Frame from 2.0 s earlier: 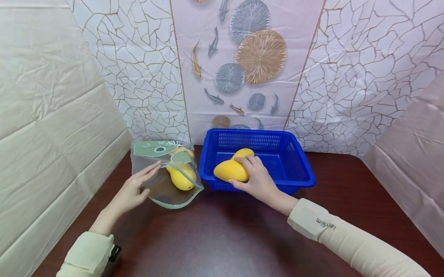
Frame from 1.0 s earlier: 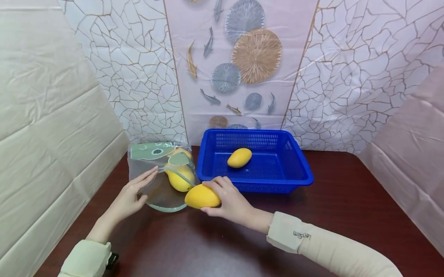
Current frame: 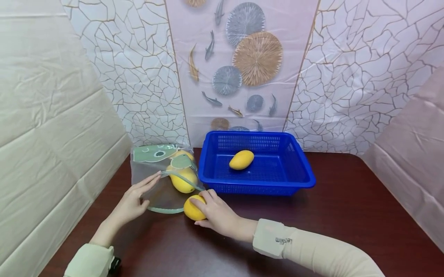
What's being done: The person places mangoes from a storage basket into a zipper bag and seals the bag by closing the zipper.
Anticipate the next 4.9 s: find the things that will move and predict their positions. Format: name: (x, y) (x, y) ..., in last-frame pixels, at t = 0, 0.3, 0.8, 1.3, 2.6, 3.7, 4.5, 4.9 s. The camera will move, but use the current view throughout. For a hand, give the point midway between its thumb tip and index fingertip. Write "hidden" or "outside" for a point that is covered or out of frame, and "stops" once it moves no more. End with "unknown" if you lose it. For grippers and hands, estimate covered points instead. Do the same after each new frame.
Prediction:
yellow mango: (196, 208) (195, 206) (191, 206) (187, 207) (177, 189) (174, 181) stops
right hand: (197, 211) (195, 210) (192, 211) (193, 204) (178, 195) (169, 185) (177, 186) (177, 188)

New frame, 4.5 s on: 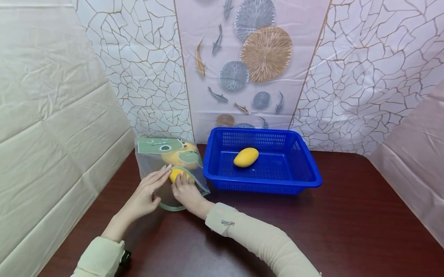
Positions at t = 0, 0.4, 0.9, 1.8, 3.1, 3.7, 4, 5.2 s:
right hand: (182, 183) (182, 184) (184, 187) (189, 195) (205, 205) (213, 208) (220, 205) (238, 190)

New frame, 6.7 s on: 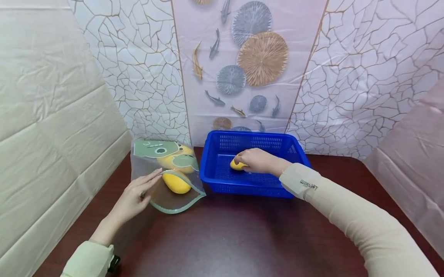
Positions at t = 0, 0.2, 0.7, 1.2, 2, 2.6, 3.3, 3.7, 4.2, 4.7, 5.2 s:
yellow mango: (241, 162) (241, 162) (241, 162) (241, 162) (241, 162) (243, 165) (247, 162) (248, 157) (250, 159) (254, 162) (254, 162)
right hand: (243, 166) (243, 163) (244, 162) (241, 159) (244, 155) (246, 165) (249, 164) (250, 157) (249, 158) (253, 161) (255, 161)

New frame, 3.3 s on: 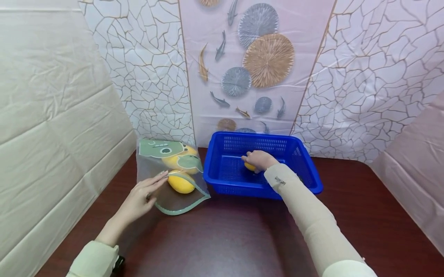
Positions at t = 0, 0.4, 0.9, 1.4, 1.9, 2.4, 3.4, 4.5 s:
yellow mango: (252, 163) (253, 159) (255, 161) (258, 163) (259, 163) (257, 162) (252, 155) (243, 162)
right hand: (253, 165) (254, 159) (253, 160) (257, 163) (259, 162) (258, 160) (256, 150) (250, 155)

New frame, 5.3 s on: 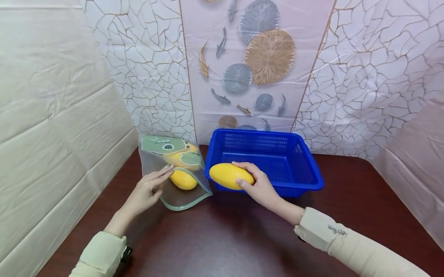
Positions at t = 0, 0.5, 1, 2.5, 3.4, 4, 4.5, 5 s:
yellow mango: (231, 176) (221, 193) (211, 204) (197, 205) (183, 196) (176, 191) (171, 188) (169, 186)
right hand: (238, 172) (227, 189) (217, 201) (198, 206) (187, 202) (180, 196) (177, 191) (179, 186)

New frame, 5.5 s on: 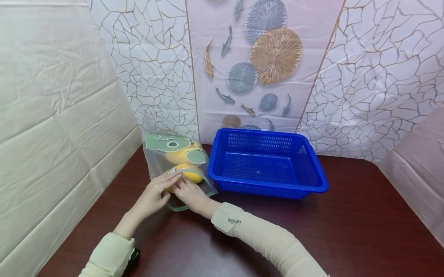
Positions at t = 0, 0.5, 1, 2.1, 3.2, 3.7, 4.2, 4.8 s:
yellow mango: (171, 183) (169, 176) (169, 177) (159, 183) stops
left hand: (180, 183) (176, 183) (170, 184) (160, 196) (148, 198) (150, 195) stops
right hand: (179, 183) (178, 185) (180, 194) (179, 207) (165, 208) (159, 200) (162, 197) (159, 197)

